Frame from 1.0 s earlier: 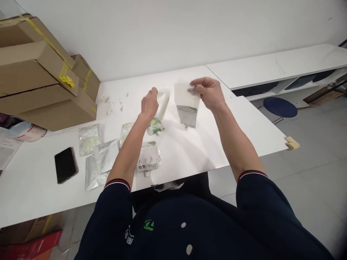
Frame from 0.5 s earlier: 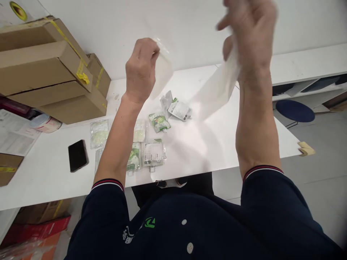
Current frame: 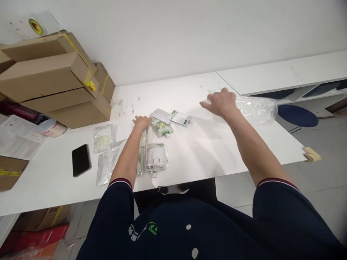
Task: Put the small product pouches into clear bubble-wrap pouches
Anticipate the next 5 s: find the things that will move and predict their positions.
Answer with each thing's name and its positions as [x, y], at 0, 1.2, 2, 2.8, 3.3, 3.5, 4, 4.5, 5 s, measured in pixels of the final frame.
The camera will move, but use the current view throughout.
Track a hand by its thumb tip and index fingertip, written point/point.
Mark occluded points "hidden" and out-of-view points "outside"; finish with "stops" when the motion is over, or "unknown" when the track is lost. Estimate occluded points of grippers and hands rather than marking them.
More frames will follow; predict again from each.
green and white spout pouch: [162, 127] [173, 131] [170, 145] stops
green and white spout pouch: [156, 157] [156, 157] [156, 157] [156, 157] [147, 149] [150, 155] stops
green and white spout pouch: [140, 160] [140, 160] [140, 160] [140, 160] [140, 160] [140, 160] [140, 160] [140, 160] [134, 165]
pale green and silver sachet: [141, 135] [141, 135] [147, 129] [162, 133] [171, 136] stops
pale green and silver sachet: [122, 154] [122, 154] [122, 154] [122, 154] [122, 154] [122, 154] [120, 156] [139, 143] [157, 121]
clear plastic pouch: [255, 110] [215, 114] [215, 114] hidden hidden hidden hidden hidden hidden
clear plastic pouch: [141, 135] [141, 135] [149, 122] [174, 101] [195, 115] [203, 120] hidden hidden hidden
clear plastic pouch with black marks: [157, 157] [157, 157] [157, 157] [158, 159] [146, 137] [151, 117] [193, 123] stops
clear plastic pouch: [121, 154] [121, 154] [121, 154] [121, 154] [121, 154] [121, 154] [121, 155] [143, 136] [167, 103]
left hand: [155, 118]/[150, 121] [173, 122]/[175, 127] [155, 119]/[150, 111] [151, 148]/[148, 147] [137, 121]/[134, 121] [143, 105]/[139, 105] [128, 148]/[116, 147] [137, 134]/[140, 127] [131, 154]/[130, 153]
right hand: [199, 104]/[207, 104] [178, 124]/[181, 119] [170, 114]/[171, 109] [184, 77]/[184, 81] unknown

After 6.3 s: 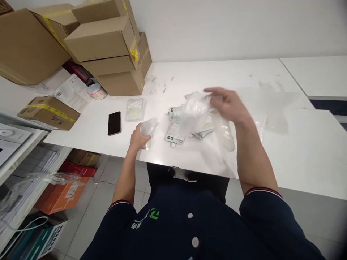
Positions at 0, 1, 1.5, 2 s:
pale green and silver sachet: [147, 130] [168, 127] [178, 126] [178, 126]
small green and silver sachet: [135, 109] [135, 109] [139, 106] [156, 112]
clear plastic pouch: [223, 131] [224, 112] [258, 116] [233, 131]
clear plastic pouch: [195, 112] [207, 80] [254, 75] [219, 104]
clear plastic pouch with black marks: [147, 130] [188, 75] [239, 73] [212, 102]
left hand: [150, 135]/[141, 123] [143, 112]/[146, 115] [140, 111]/[137, 107] [152, 125]/[152, 117]
right hand: [207, 100]/[203, 95] [226, 62]/[223, 71] [281, 52]/[290, 71] [231, 95]/[244, 104]

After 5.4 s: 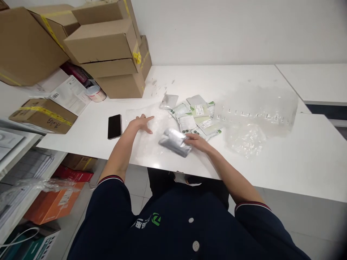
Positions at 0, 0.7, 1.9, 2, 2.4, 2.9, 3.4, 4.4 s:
pale green and silver sachet: hidden [160, 141] [157, 136] [156, 136] [154, 137] [157, 137] [151, 138] [138, 121]
clear bubble-wrap pouch: [149, 136] [150, 133] [144, 129] [146, 129] [146, 130] [149, 139] [147, 137] [138, 121]
left hand: [152, 133]/[153, 116] [152, 158]/[149, 153] [145, 138]/[148, 132] [152, 146]/[152, 137] [146, 147]/[152, 137] [144, 140]/[148, 132] [138, 148]/[147, 136] [134, 117]/[129, 114]

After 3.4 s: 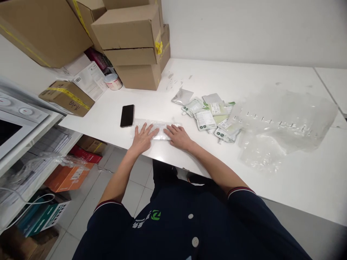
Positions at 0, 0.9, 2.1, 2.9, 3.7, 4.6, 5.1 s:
green and white spout pouch: [226, 133] [226, 133] [226, 133] [226, 133] [227, 131] [185, 149] [183, 147]
pale green and silver sachet: [161, 131] [150, 113] [151, 109] stops
clear bubble-wrap pouch: [157, 130] [150, 113] [151, 109] stops
clear plastic pouch: hidden hidden [230, 147] [188, 140] [176, 131] [172, 133] [170, 133]
left hand: [148, 140]/[158, 128] [147, 108]/[143, 105] [215, 151]/[210, 125] [181, 138]/[180, 133] [178, 150]/[176, 145] [167, 165]/[167, 161] [170, 165]/[173, 159]
right hand: [170, 141]/[164, 130] [169, 142]/[166, 136] [263, 147]/[250, 153] [201, 140]/[204, 146] [221, 142]/[221, 136] [197, 140]/[197, 146] [196, 140]/[194, 144]

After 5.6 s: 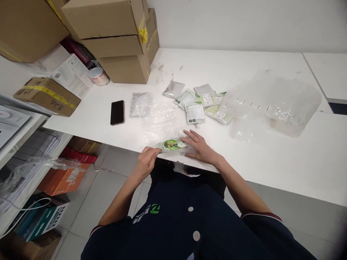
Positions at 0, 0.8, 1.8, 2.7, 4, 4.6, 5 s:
green and white spout pouch: [173, 144] [167, 131] [160, 134] [171, 141] [141, 126] stops
clear plastic pouch: [163, 129] [162, 121] [157, 134] [168, 138] [141, 126] stops
clear plastic pouch with black marks: hidden hidden hidden hidden [249, 104] [305, 73] [222, 103]
left hand: [157, 153]/[162, 152] [155, 139]/[160, 130] [148, 137]/[145, 128] [149, 142]/[159, 131] [133, 121]/[131, 117] [164, 119]/[165, 116] [199, 125]/[200, 123]
right hand: [188, 152]/[181, 140] [172, 140]/[170, 122] [170, 133]/[167, 131] [180, 141]/[176, 137] [213, 110]/[211, 112] [314, 83]/[312, 66] [221, 124]/[216, 121]

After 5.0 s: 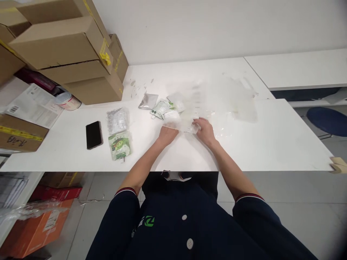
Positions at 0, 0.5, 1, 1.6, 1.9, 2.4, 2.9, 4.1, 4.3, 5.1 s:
green and white spout pouch: [172, 119] [130, 139] [166, 149] [168, 156] [165, 164] [165, 160] [163, 158] [159, 138] stops
clear plastic pouch with black marks: [190, 108] [177, 125] [166, 145] [160, 144] [160, 145] [155, 138] [155, 138] [153, 130] [152, 132] [155, 139]
left hand: [178, 130]/[178, 128] [111, 133]/[118, 133] [149, 138]/[153, 141] [159, 181]/[154, 159] [148, 155]/[151, 147] [135, 136]/[142, 133] [155, 178]/[162, 167] [143, 138]/[149, 135] [145, 143]/[150, 139] [153, 137]/[147, 132]
right hand: [195, 126]/[191, 124] [188, 139]/[184, 138] [183, 136]/[175, 123] [174, 163]/[163, 150] [175, 171]/[162, 160] [172, 168]/[160, 157] [172, 167]/[160, 155] [172, 142]/[162, 135] [174, 138]/[167, 138] [162, 127]/[163, 128]

